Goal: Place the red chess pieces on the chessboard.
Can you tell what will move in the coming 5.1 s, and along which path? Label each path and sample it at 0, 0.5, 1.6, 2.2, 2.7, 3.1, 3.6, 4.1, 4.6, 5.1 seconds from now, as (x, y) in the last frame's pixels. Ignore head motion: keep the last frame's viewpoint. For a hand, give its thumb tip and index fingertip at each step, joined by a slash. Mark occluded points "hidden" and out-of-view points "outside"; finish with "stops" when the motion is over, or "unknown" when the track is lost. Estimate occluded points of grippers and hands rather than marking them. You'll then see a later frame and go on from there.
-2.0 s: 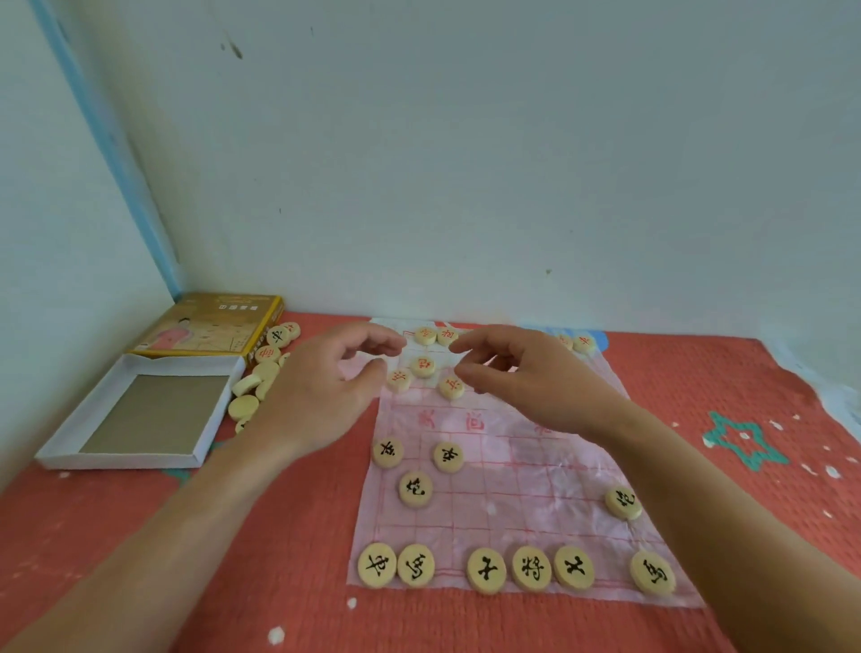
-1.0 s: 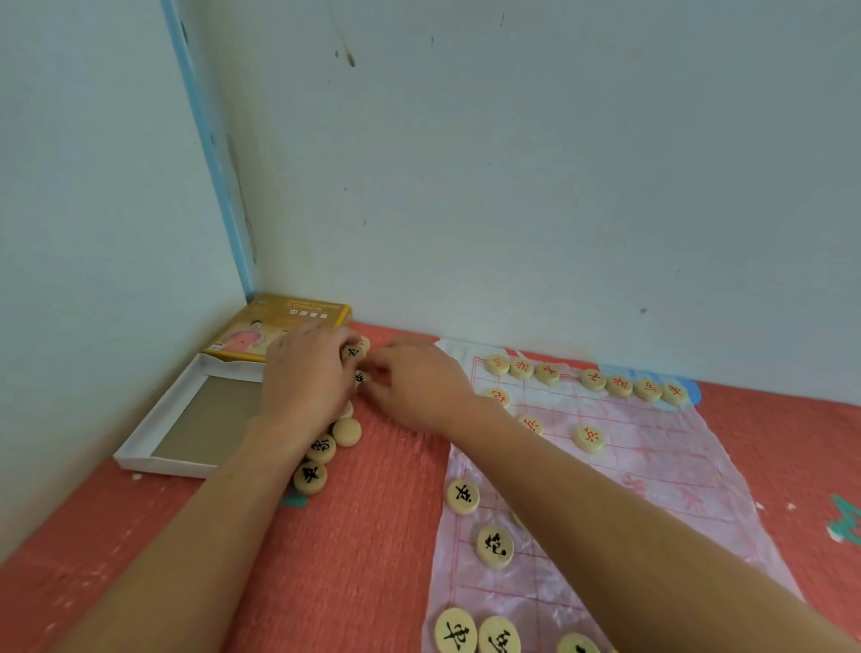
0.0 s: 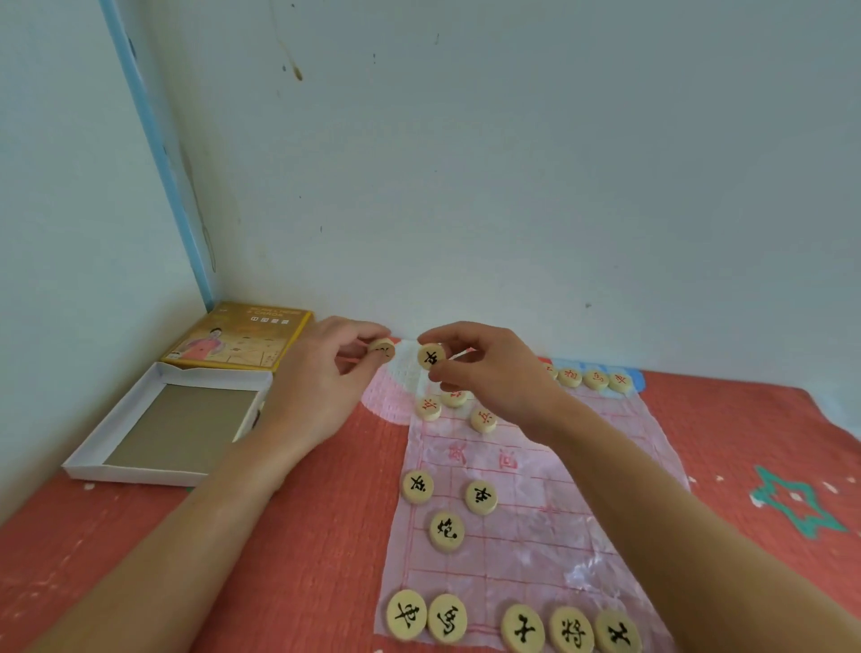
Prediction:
black soldier chess piece: (432, 355) (535, 375) (551, 428) (551, 501) stops
black chariot chess piece: (382, 350) (475, 372) (491, 408) (494, 415) (506, 427) (527, 449) (568, 465) (741, 615) outside outside
left hand: (388, 348)/(393, 332) (474, 375)/(487, 357) (495, 428)/(502, 386) (497, 435)/(504, 392) (507, 449)/(517, 406) (530, 465)/(543, 423) (523, 451)/(542, 417) (528, 457)/(554, 438) stops
right hand: (435, 367)/(419, 343) (540, 376)/(530, 366) (559, 427)/(550, 419) (547, 490)/(544, 489) (550, 463)/(546, 467) (543, 442)/(535, 443) (578, 461)/(571, 461) (748, 612)/(740, 607) outside/(754, 652) (774, 634)/(784, 646)

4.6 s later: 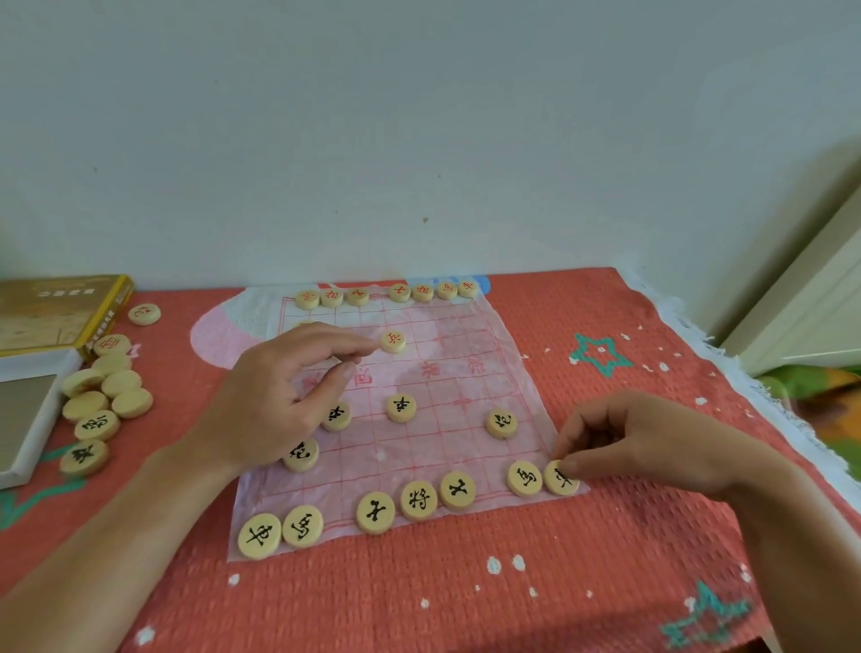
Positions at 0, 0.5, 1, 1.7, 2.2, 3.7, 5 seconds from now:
red cannon chess piece: (144, 314) (144, 314) (144, 314) (144, 314) (145, 318) (410, 274) (460, 320)
red general chess piece: (112, 346) (112, 346) (112, 346) (116, 346) (118, 345) (173, 309) (283, 305)
left hand: (355, 365)/(379, 343) (355, 364)/(380, 342) (230, 309)/(252, 288) (113, 337)/(121, 309) (116, 339)/(143, 330) (188, 310)/(190, 289) (292, 307)/(293, 287)
right hand: (556, 467)/(553, 466) (562, 447)/(571, 455) (377, 373)/(387, 378) (174, 311)/(153, 295) (140, 321)/(143, 328) (406, 271)/(407, 266) (450, 311)/(461, 311)

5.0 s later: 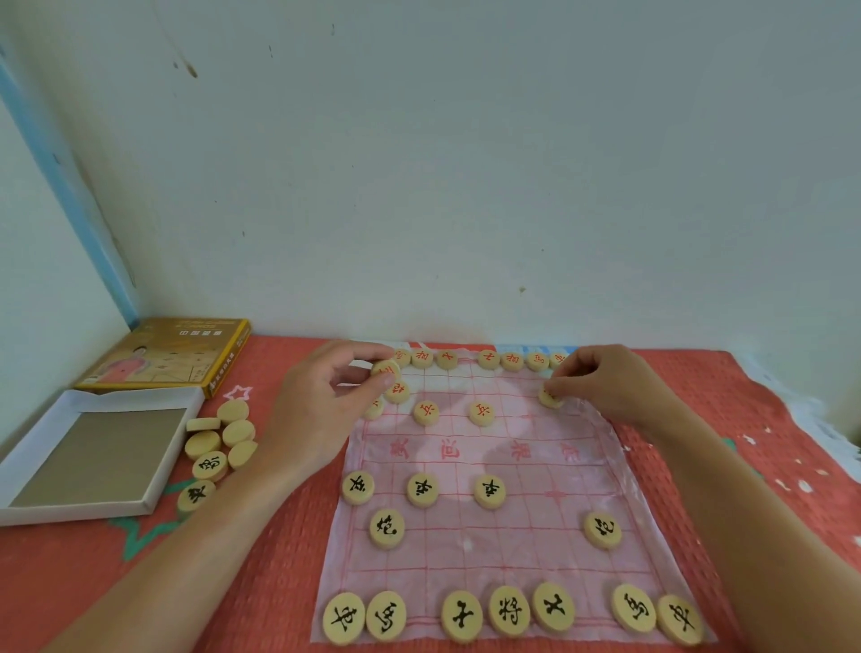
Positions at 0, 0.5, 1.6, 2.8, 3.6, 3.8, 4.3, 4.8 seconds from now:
red general chess piece: (386, 372) (421, 383) (424, 394) (481, 335) (466, 358) (467, 358) (461, 357) (453, 357)
left hand: (393, 373)/(396, 354) (425, 399)/(429, 361) (445, 416)/(424, 381) (393, 368)/(376, 345) (348, 360)/(356, 363) (348, 360)/(354, 363) (290, 340)/(303, 335) (215, 443)/(222, 406)
right hand: (544, 387)/(555, 387) (466, 373)/(459, 368) (427, 386)/(440, 376) (475, 330)/(490, 332) (459, 348)/(466, 352) (458, 348)/(466, 352) (407, 331)/(410, 339) (245, 448)/(250, 429)

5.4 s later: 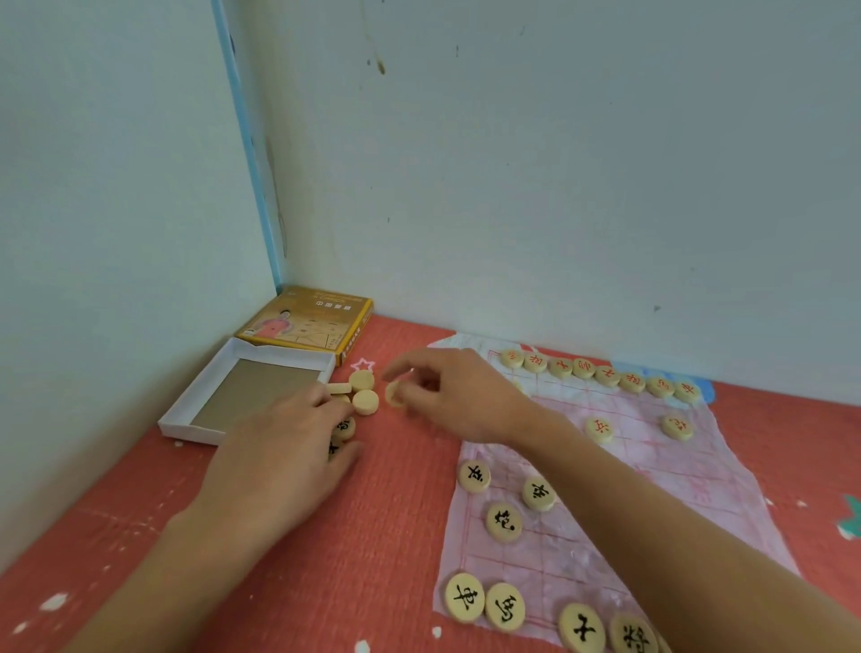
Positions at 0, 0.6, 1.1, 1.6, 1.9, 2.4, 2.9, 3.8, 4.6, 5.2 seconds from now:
red chariot chess piece: (397, 393) (481, 379) (571, 334) (514, 331) (493, 341) (489, 349) stops
black elephant chess piece: (344, 427) (376, 431) (429, 403) (432, 390) (430, 390) (430, 391) (430, 392) (491, 386) (703, 524) (666, 617)
black soldier chess piece: (332, 448) hidden hidden hidden (416, 399) (415, 403) (410, 403) (448, 389) (618, 465) (604, 479)
left hand: (376, 429)/(369, 400) (393, 428)/(397, 409) (445, 401)/(446, 380) (447, 387)/(446, 368) (446, 386)/(445, 369) (447, 387)/(445, 363) (432, 406)/(419, 381) (451, 397)/(462, 374) (621, 482)/(623, 441) (607, 497)/(608, 454)
right hand: (402, 387)/(382, 382) (485, 380)/(475, 366) (572, 332)/(561, 318) (510, 329)/(508, 315) (489, 339)/(488, 326) (489, 345)/(491, 342) (429, 394)/(418, 374) (481, 395)/(482, 373) (701, 543)/(701, 508) outside/(674, 617)

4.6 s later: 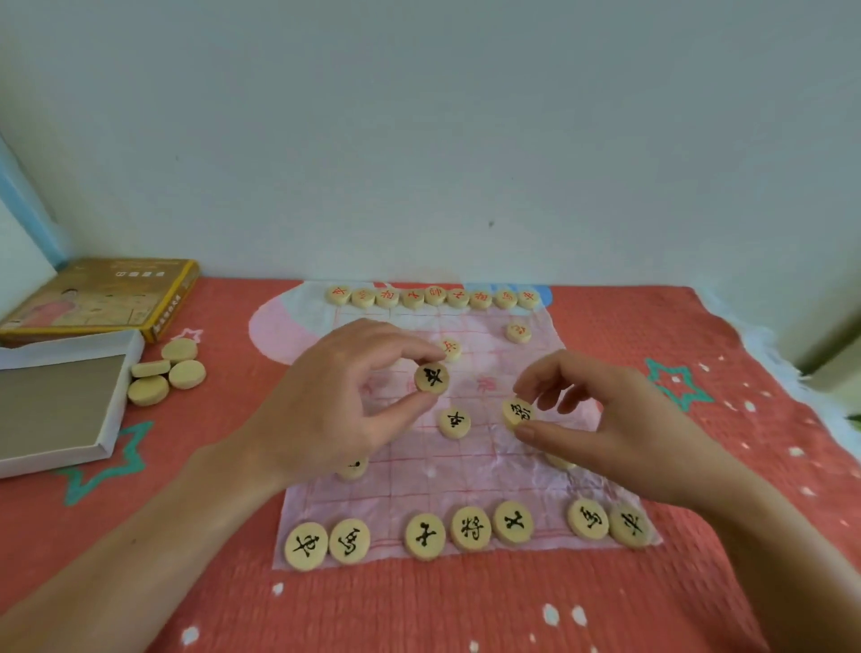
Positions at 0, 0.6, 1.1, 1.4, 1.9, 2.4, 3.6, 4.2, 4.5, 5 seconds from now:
black elephant chess piece: (518, 412) (482, 502) (392, 531) (398, 524) (392, 527) (385, 536) stops
black soldier chess piece: (432, 378) (423, 393) (405, 390) (404, 388) (404, 386) (405, 388) (426, 401) (529, 386) (525, 414) (520, 423)
left hand: (439, 393)/(444, 354) (428, 411)/(434, 370) (407, 402)/(418, 364) (407, 401)/(418, 361) (410, 399)/(419, 359) (411, 401)/(419, 362) (419, 416)/(434, 352) (335, 335)/(363, 307) (347, 341)/(372, 320) (341, 340)/(370, 318)
right hand: (516, 429)/(515, 399) (487, 535)/(488, 501) (387, 556)/(398, 532) (393, 549)/(400, 521) (385, 552)/(409, 527) (376, 553)/(401, 537) (438, 392)/(439, 383) (533, 380)/(530, 379) (527, 409)/(527, 405) (521, 396)/(532, 402)

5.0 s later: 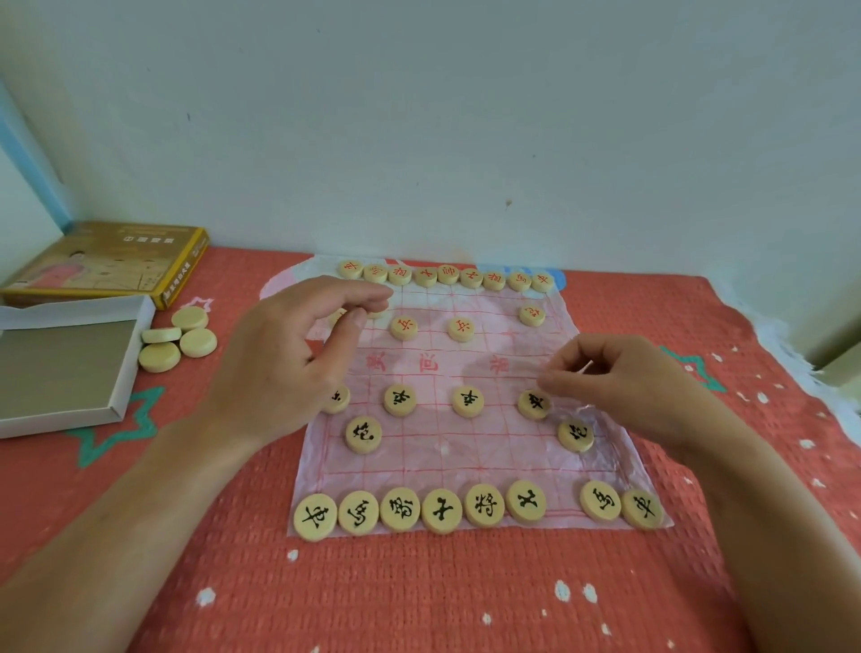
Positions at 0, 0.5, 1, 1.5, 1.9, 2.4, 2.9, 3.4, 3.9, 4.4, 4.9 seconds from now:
red soldier chess piece: (198, 342) (198, 342) (198, 342) (198, 338) (247, 329) (276, 300) (314, 288) (417, 270) (525, 282) (513, 331) (515, 332)
black elephant chess piece: (159, 357) (150, 351) (141, 345) (131, 339) (156, 337) (176, 327) (213, 291) (276, 296) (362, 291) (393, 301) (398, 305)
face-down wooden chess piece: (190, 319) (190, 319) (190, 319) (190, 319) (207, 329) (230, 323) stops
white cardboard box tray: (56, 366) (56, 366) (56, 366) (56, 366) (4, 383) (5, 371) (24, 371) stops
left hand: (359, 311)/(388, 290) (267, 278)/(302, 259) (167, 316)/(188, 278) (181, 348)/(183, 315) (201, 333)/(199, 315) (208, 312)/(216, 298) (254, 299)/(254, 284) (293, 309)/(309, 275) (372, 313)/(387, 271) (394, 324)/(408, 284) (400, 330)/(415, 284)
right hand: (536, 376)/(547, 383) (440, 330)/(448, 343) (240, 323)/(235, 311) (192, 351)/(169, 311) (229, 336)/(208, 318) (280, 295)/(255, 281) (325, 288)/(299, 272) (420, 274)/(419, 260) (527, 290)/(524, 279) (511, 321)/(514, 319) (509, 323)/(518, 324)

